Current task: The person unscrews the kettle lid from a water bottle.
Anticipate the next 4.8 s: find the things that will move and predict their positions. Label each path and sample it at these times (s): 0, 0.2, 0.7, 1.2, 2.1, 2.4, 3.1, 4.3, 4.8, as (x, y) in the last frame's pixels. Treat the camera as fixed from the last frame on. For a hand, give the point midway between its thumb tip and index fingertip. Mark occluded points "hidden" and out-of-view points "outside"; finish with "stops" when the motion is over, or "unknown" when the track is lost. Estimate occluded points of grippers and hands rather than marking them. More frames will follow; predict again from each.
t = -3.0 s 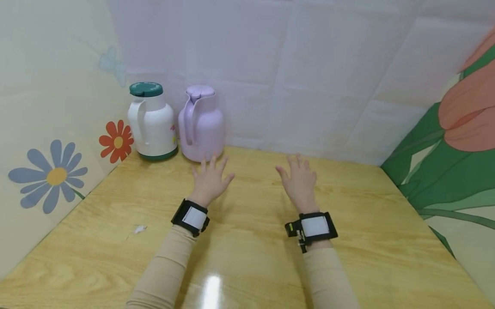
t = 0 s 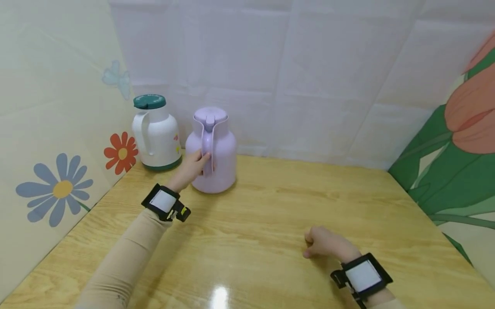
purple thermos jug: hidden (217, 161) (225, 170) (241, 180) (260, 199) stops
purple and white screw lid: hidden (217, 119) (226, 127) (244, 137) (264, 152) (263, 152) (260, 151) (262, 153) (264, 154)

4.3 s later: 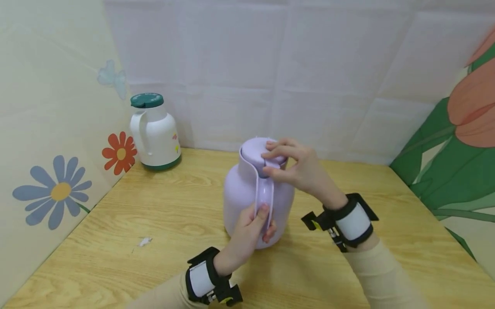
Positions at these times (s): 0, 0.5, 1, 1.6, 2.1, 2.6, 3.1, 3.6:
right hand: (276, 164) (289, 162) (294, 157) (293, 155) (275, 155) (269, 158) (284, 159) (291, 154)

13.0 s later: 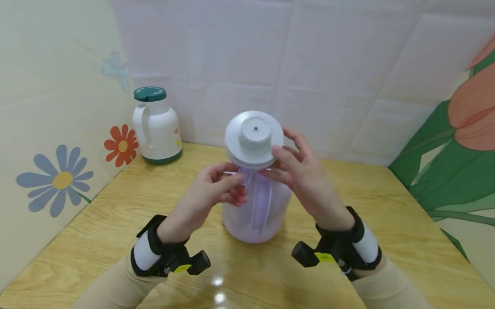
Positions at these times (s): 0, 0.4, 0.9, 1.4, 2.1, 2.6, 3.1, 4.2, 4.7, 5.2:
purple thermos jug: (257, 196) (257, 196) (257, 196) (257, 196) (257, 196) (257, 196) (257, 196) (256, 192) (258, 196) (262, 179)
purple and white screw lid: (254, 140) (238, 142) (200, 142) (212, 166) (215, 177) stops
left hand: (255, 176) (245, 173) (215, 165) (224, 183) (225, 195) (225, 195) (223, 191) (276, 214) (283, 237) (287, 222)
right hand: (283, 137) (278, 137) (315, 153) (324, 177) (327, 188) (324, 194) (315, 201) (258, 229) (265, 239) (275, 225)

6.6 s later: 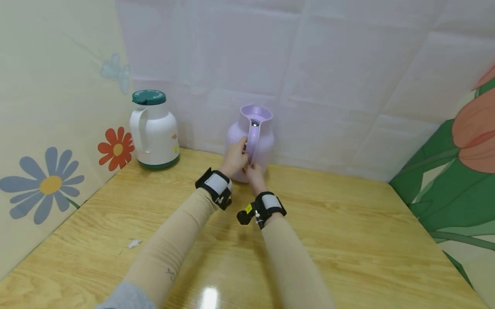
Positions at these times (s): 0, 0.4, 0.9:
left hand: (258, 149) (256, 142) (257, 138)

